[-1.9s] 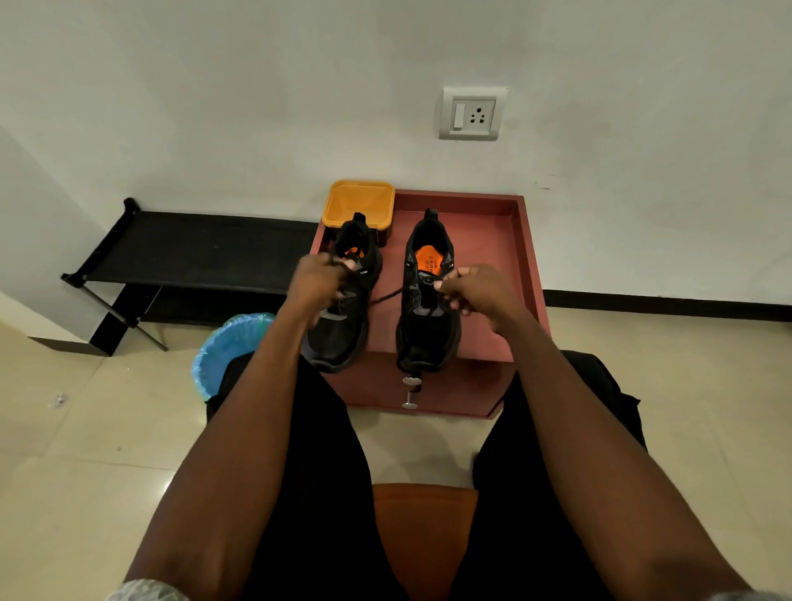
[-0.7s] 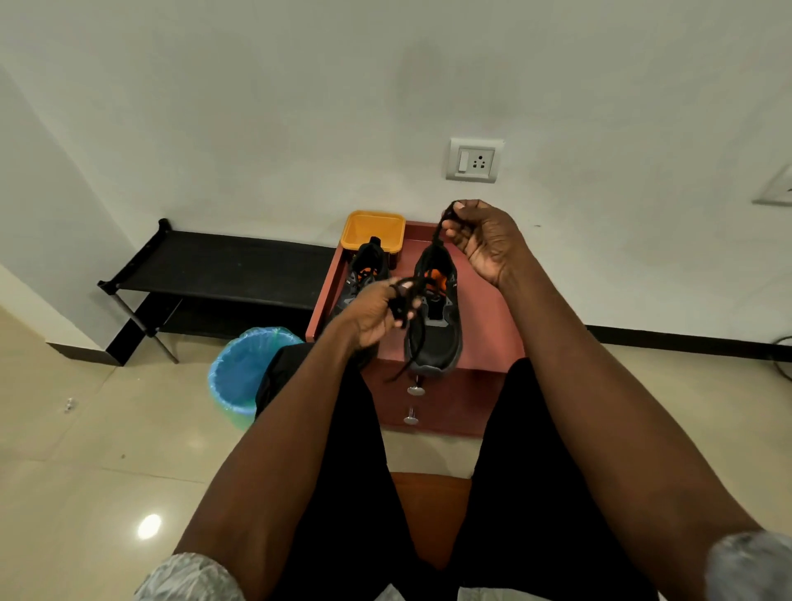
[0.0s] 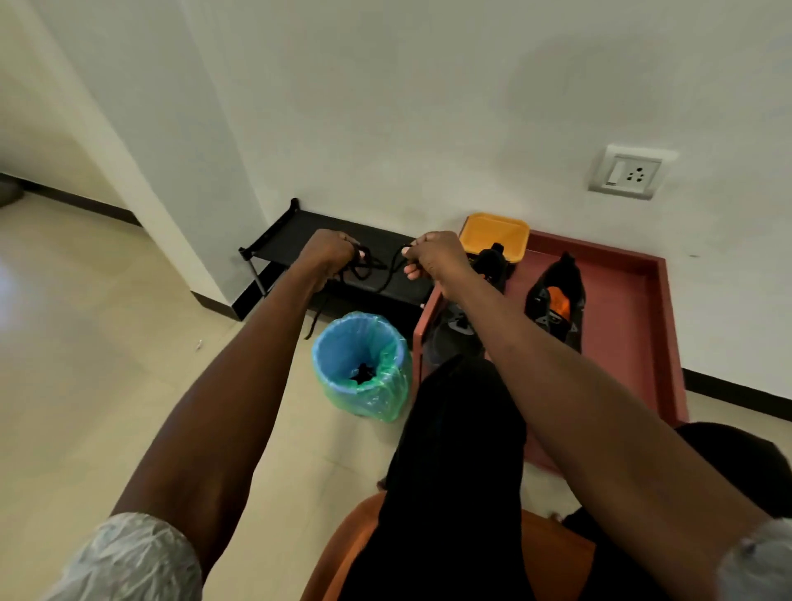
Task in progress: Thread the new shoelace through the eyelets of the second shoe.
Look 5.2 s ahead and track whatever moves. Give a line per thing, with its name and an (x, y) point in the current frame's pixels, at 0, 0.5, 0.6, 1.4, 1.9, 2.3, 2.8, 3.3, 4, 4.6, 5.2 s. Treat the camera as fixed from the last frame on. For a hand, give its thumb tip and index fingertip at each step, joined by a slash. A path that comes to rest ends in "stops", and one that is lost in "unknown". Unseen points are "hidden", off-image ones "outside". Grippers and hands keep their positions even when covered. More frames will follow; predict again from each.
black shoelace: (368, 264) (347, 365) stops
black shoelace: hidden hidden hidden hidden hidden (500, 238) (569, 307) (590, 419) (596, 433) (585, 423) (562, 420)
left hand: (352, 262)/(361, 258) (341, 294)/(349, 296) (359, 307)/(366, 313) (482, 248)/(489, 235) (480, 241)/(484, 230) (478, 240)/(482, 229) (572, 325)/(570, 321) (566, 374)/(564, 385) (554, 316)/(558, 327) (557, 349)/(557, 353) (564, 340)/(567, 343)
right hand: (406, 259)/(410, 257) (424, 292)/(419, 294) (442, 295)/(435, 298) (538, 249)/(529, 251) (508, 256)/(507, 255) (512, 236)/(515, 236) (580, 326)/(592, 323) (600, 387)/(601, 384) (608, 361)/(599, 366) (614, 360)/(609, 367) (583, 352)/(578, 351)

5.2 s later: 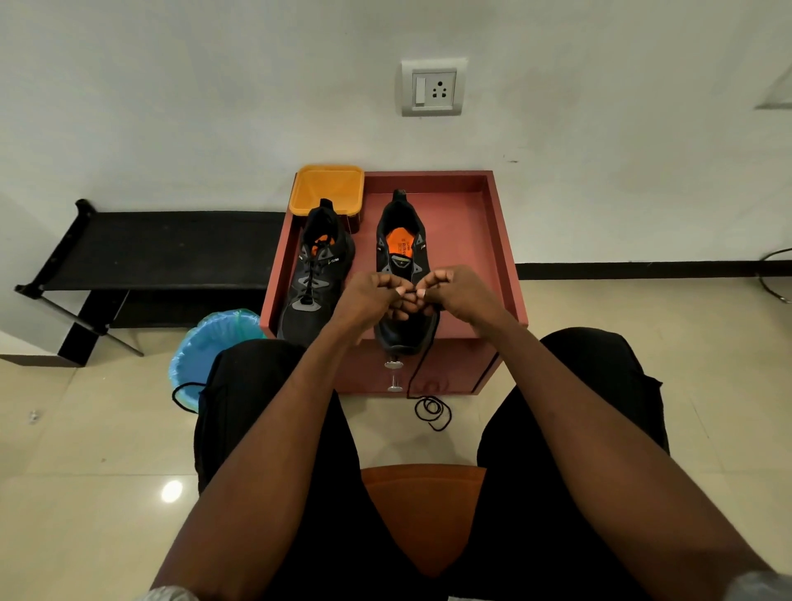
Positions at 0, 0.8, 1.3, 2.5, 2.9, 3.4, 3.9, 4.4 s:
black shoelace: (418, 367) (426, 364) (423, 365) (416, 371) (448, 365) (436, 355) (436, 352) (418, 338)
left hand: (400, 288)/(405, 290) (395, 306)/(412, 296) (396, 306)/(412, 293) (399, 287)/(406, 295) (395, 287)/(402, 290) (420, 323)/(412, 333) (416, 307)/(414, 304) (418, 315)/(406, 319)
right hand: (421, 294)/(417, 294) (437, 289)/(429, 293) (434, 290)/(423, 292) (415, 280)/(428, 289) (421, 275)/(436, 292) (416, 277)/(431, 285) stops

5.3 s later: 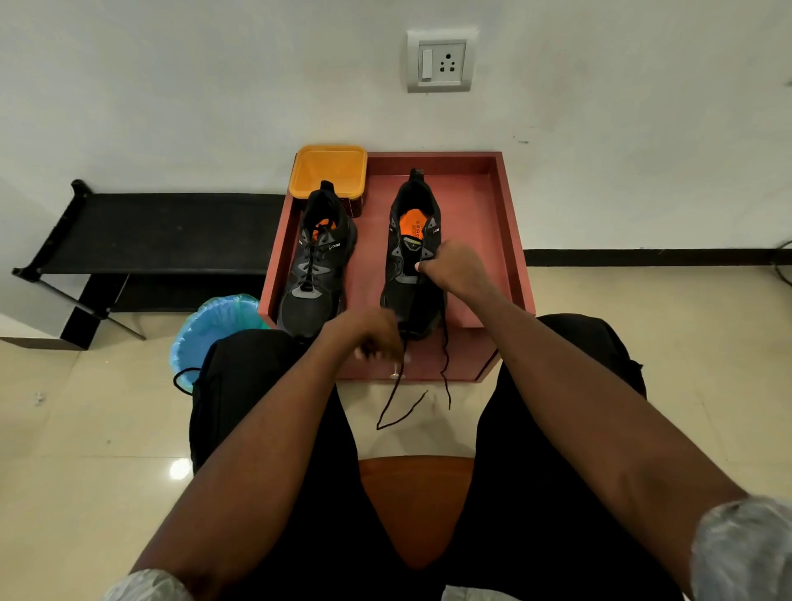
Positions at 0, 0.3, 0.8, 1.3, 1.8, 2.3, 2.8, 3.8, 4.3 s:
black shoelace: (405, 349) (423, 314) (422, 306) (424, 304) (416, 292) (386, 261) (391, 281) (444, 270) (435, 303)
left hand: (402, 358)/(389, 357) (415, 294)/(407, 294) (410, 288)/(401, 299) (413, 294)/(409, 301) (404, 286)/(403, 292) (365, 269)/(369, 274) (398, 271)/(396, 280) (371, 264)/(379, 263) (395, 260)/(393, 263)
right hand: (417, 268)/(429, 270) (418, 271)/(433, 275) (430, 278)/(437, 282) (440, 313)/(448, 305) (451, 271)/(452, 273) (440, 250)/(436, 253) (411, 275)/(402, 273) (458, 252)/(464, 247) (407, 261)/(403, 260)

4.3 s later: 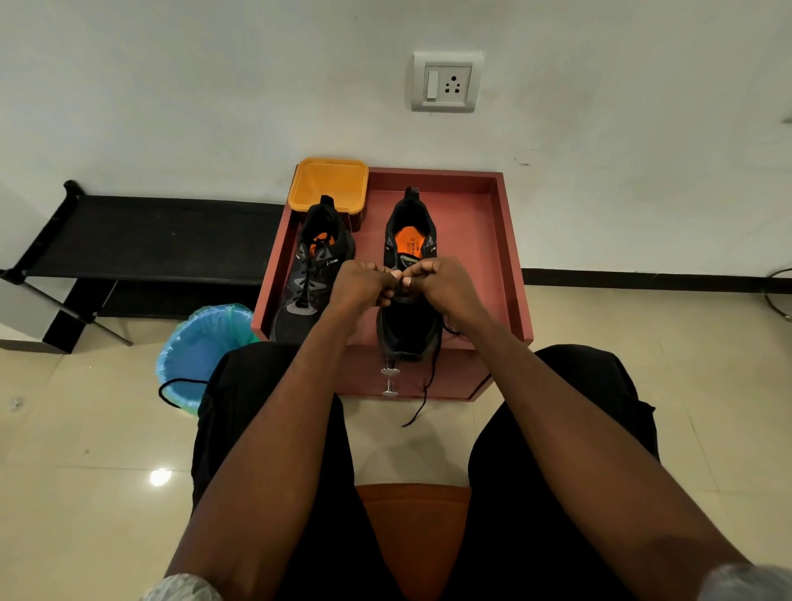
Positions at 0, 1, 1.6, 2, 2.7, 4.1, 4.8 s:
black shoelace: (433, 325) (434, 336) (433, 337) (383, 272) (379, 316) (381, 325) (391, 315)
left hand: (394, 280)/(391, 283) (382, 291)/(387, 290) (388, 293)/(391, 287) (363, 264)/(367, 262) (386, 292)/(380, 300) (387, 315)/(386, 321) (393, 315)/(375, 308)
right hand: (406, 281)/(401, 281) (413, 294)/(409, 283) (405, 288)/(415, 271) (425, 274)/(412, 260) (426, 270)/(412, 261) (421, 270)/(410, 264) (423, 297)/(435, 297)

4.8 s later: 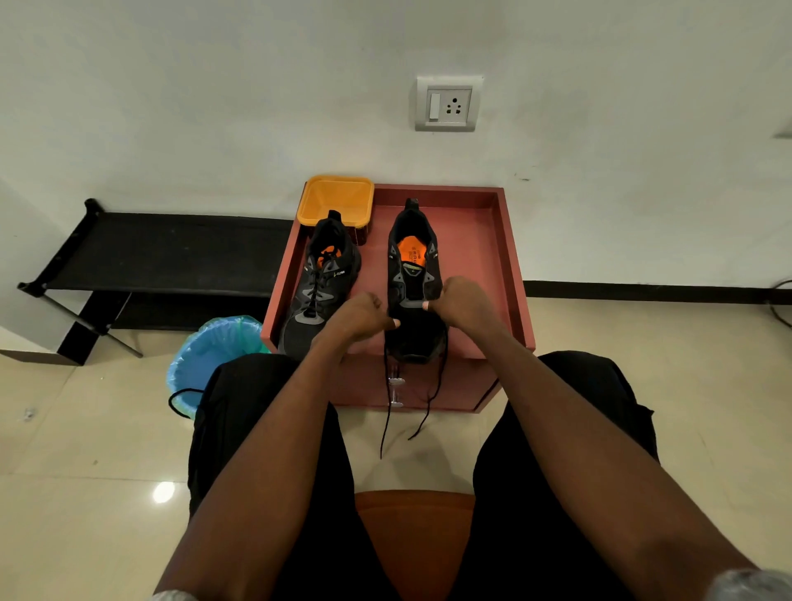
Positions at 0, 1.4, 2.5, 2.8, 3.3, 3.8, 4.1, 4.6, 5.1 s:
black shoelace: (396, 325) (381, 316) (414, 300) (413, 302) (414, 300) (412, 292) (409, 292) (404, 297) (402, 293)
left hand: (398, 324)/(380, 318) (402, 293)/(401, 294) (385, 284)/(390, 284) (393, 295)/(392, 285) (398, 287)/(404, 282) (405, 276)/(403, 266) (393, 278)/(396, 273) (388, 295)/(395, 286) (393, 294)/(397, 287)
right hand: (427, 307)/(439, 307) (411, 293)/(405, 286) (452, 280)/(448, 289) (444, 286)/(443, 295) (451, 285)/(450, 288) (414, 281)/(412, 282) (423, 280)/(415, 284) (415, 289)/(409, 290) (411, 286)/(409, 285)

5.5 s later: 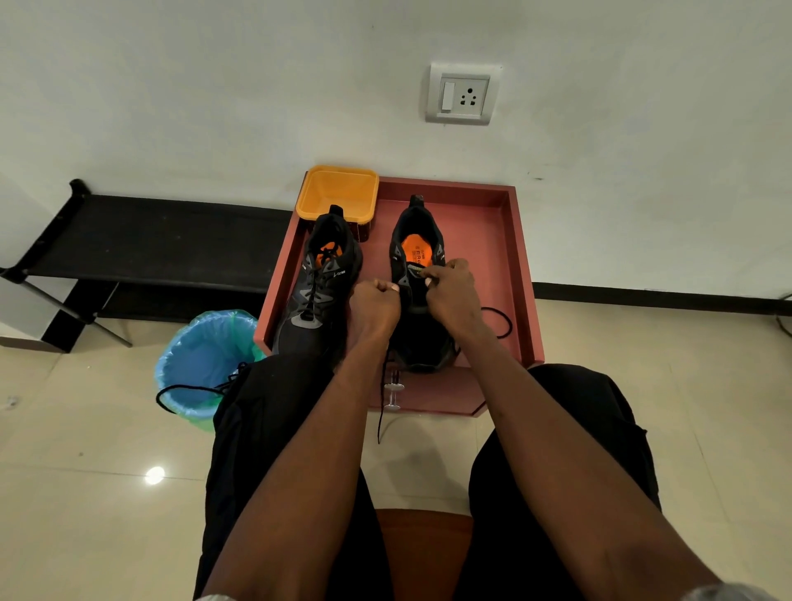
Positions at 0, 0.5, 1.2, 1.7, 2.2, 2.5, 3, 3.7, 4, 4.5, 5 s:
black shoelace: (396, 310) (371, 289) (374, 285) (394, 300) (374, 288) (374, 293) (393, 330) (410, 305) (432, 304) (393, 289) (415, 271)
left hand: (390, 289)/(398, 293) (286, 247)/(269, 240) (291, 263)/(280, 248) (386, 291)/(388, 299) (343, 293)/(345, 289) (344, 297)/(332, 287) (398, 336)/(389, 348) (366, 305)/(368, 298) (426, 293)/(431, 277) (345, 292)/(339, 272) (398, 266)/(404, 273)
right hand: (433, 284)/(423, 271) (446, 285)/(427, 267) (452, 286)/(428, 267) (431, 284)/(427, 264) (432, 285)/(427, 263) (437, 290)/(428, 263) (440, 307)/(437, 312) (461, 281)/(453, 272) (442, 281)/(442, 278) (489, 270)/(484, 262) (454, 275)/(448, 276)

